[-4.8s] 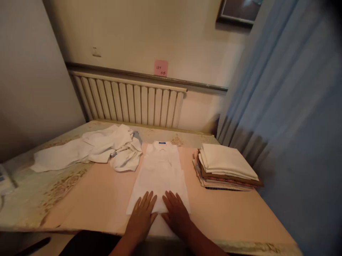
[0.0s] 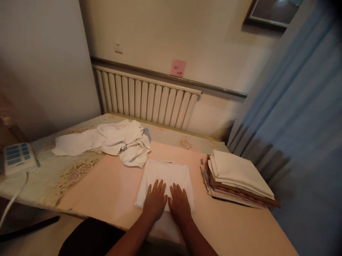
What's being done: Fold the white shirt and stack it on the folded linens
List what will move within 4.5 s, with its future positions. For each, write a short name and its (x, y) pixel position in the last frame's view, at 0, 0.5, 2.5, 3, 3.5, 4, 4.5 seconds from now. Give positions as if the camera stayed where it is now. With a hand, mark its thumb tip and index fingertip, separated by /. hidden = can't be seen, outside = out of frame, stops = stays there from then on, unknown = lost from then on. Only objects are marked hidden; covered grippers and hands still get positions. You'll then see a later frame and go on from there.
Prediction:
white shirt: (166, 184) (166, 184) hidden hidden (154, 196) (162, 200) (163, 198)
left hand: (165, 195)/(167, 184) (155, 190)/(155, 178) (149, 173)/(151, 175) unknown
right hand: (171, 197)/(169, 187) (180, 193)/(181, 183) unknown

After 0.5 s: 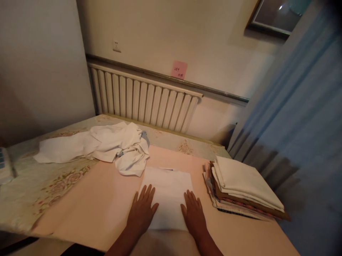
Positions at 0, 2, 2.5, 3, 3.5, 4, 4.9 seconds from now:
white shirt: (168, 196) hidden hidden (155, 212) (164, 216) (165, 214) (165, 212)
left hand: (155, 203)/(155, 189) (148, 183)/(150, 185) unknown

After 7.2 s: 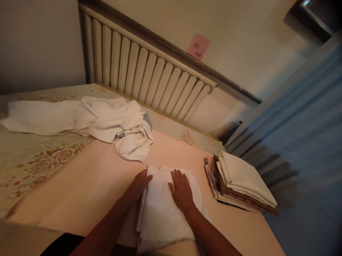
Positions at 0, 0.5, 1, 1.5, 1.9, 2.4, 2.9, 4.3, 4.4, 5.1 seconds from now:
white shirt: (168, 205) (169, 205) (169, 206) (177, 207) (180, 207) (182, 209) (182, 208) (181, 208) stops
left hand: (153, 177)/(153, 176) (152, 177)/(153, 177) (152, 176)/(153, 175) (134, 207)/(132, 204) (145, 234)/(140, 228) (154, 239)/(145, 237) (155, 236)/(143, 242) (153, 236)/(145, 242) (152, 235)/(144, 241) (141, 234)/(138, 243)

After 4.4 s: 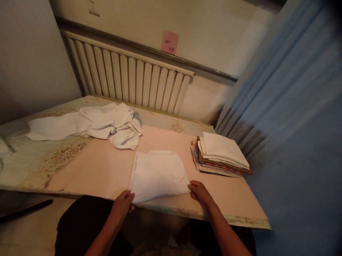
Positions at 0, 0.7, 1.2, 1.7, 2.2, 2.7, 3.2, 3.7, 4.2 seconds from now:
left hand: (137, 192)/(133, 198) (130, 194)/(129, 199) (129, 195)/(127, 201) (126, 186)/(127, 189) (134, 165)/(135, 168) (139, 165)/(136, 169) (136, 164)/(134, 170) (131, 183)/(129, 189) (130, 187)/(129, 185)

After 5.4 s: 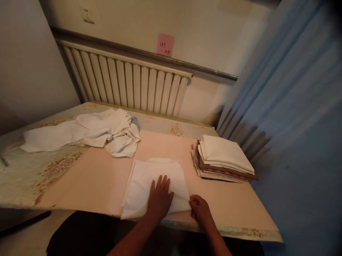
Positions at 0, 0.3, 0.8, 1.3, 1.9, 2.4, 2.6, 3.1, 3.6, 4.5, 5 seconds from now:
left hand: (170, 192)/(171, 180) (170, 192)/(171, 179) (170, 193)/(170, 180) (168, 193)/(171, 180) (158, 193)/(159, 180) (138, 184)/(136, 174) (150, 180)/(149, 169) (149, 177)/(148, 166) (147, 177)/(145, 167) (149, 178)/(148, 170) (159, 193)/(161, 183)
right hand: (190, 201)/(191, 204) (190, 200)/(191, 203) (176, 193)/(172, 185) (170, 187)/(168, 177) (171, 187)/(170, 177) (171, 187)/(169, 177) (171, 187)/(169, 177) (172, 187)/(170, 177) (154, 184)/(153, 173) (167, 182)/(167, 173) (163, 193)/(161, 183)

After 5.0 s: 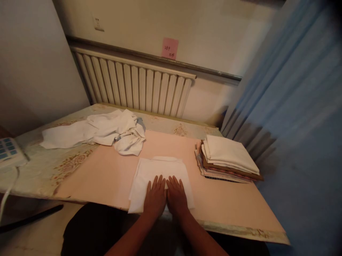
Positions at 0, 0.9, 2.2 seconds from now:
left hand: (163, 190)/(165, 179) (159, 191)/(161, 180) (152, 190)/(153, 179)

